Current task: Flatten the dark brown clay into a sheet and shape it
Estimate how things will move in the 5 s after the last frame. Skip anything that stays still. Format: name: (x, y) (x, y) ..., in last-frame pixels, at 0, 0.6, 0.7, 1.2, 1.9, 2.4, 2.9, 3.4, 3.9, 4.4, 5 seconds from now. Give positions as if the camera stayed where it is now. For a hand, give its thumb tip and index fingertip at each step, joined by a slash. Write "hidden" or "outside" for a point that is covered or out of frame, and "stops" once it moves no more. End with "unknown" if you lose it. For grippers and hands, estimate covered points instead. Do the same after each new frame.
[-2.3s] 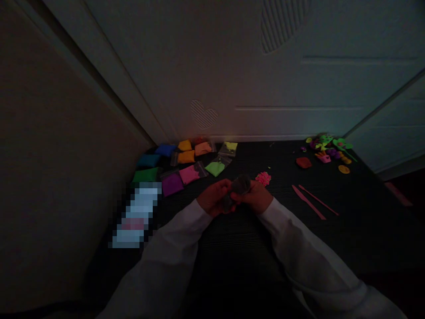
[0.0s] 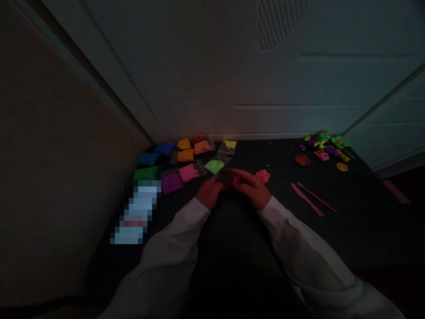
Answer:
small clear plastic clay bag: (226, 177) (233, 181) (233, 181) (226, 182) (231, 183) (228, 189) (225, 182) (208, 164) (225, 177) stops
dark brown clay lump: (226, 175) (235, 173) (235, 174) (228, 177) (233, 180) (235, 181) (231, 191) (228, 201) hidden hidden hidden
left hand: (226, 179)/(232, 178) (230, 184)/(239, 182) (233, 188)/(240, 184) (231, 185)/(233, 181) (235, 193)/(233, 193) (236, 203)/(236, 194) (231, 193)/(229, 183) (205, 163)/(209, 164) (224, 183)/(224, 176) (223, 175)/(220, 172) (229, 183)/(224, 176)

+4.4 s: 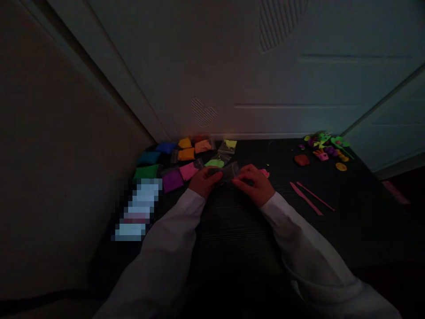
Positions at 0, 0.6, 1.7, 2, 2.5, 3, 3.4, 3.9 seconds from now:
small clear plastic clay bag: (228, 173) (227, 175) (230, 169) (229, 174) (229, 184) (227, 187) (226, 180) (258, 146)
left hand: (223, 174)/(220, 171) (229, 181)/(224, 175) (227, 178)/(224, 170) (225, 177)/(224, 170) (230, 181)/(229, 179) (228, 178)/(225, 176) (221, 174)/(219, 173) (210, 165)/(212, 165)
right hand: (235, 183)/(234, 182) (238, 173)/(240, 171) (240, 173)/(238, 174) (237, 177)/(235, 178) (232, 182)/(231, 183) (229, 180)/(238, 186) (231, 183)/(234, 183) (242, 169)/(242, 165)

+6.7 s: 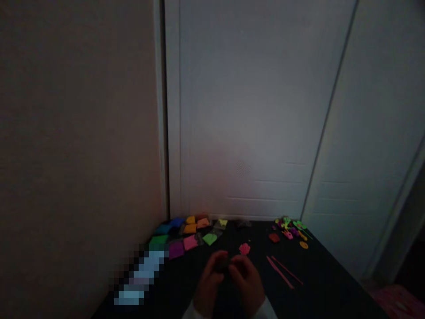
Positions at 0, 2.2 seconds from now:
dark brown clay lump: (224, 264) (248, 220)
left hand: (223, 269)/(225, 252) (248, 211)/(252, 210)
right hand: (231, 264)/(230, 262) (267, 203)/(261, 186)

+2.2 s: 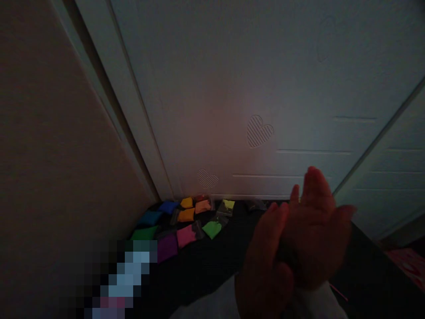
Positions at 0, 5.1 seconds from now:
dark brown clay lump: (287, 254) (209, 221)
left hand: (293, 243)/(288, 220) (181, 187)/(203, 169)
right hand: (344, 223)/(318, 174) (200, 232)/(199, 205)

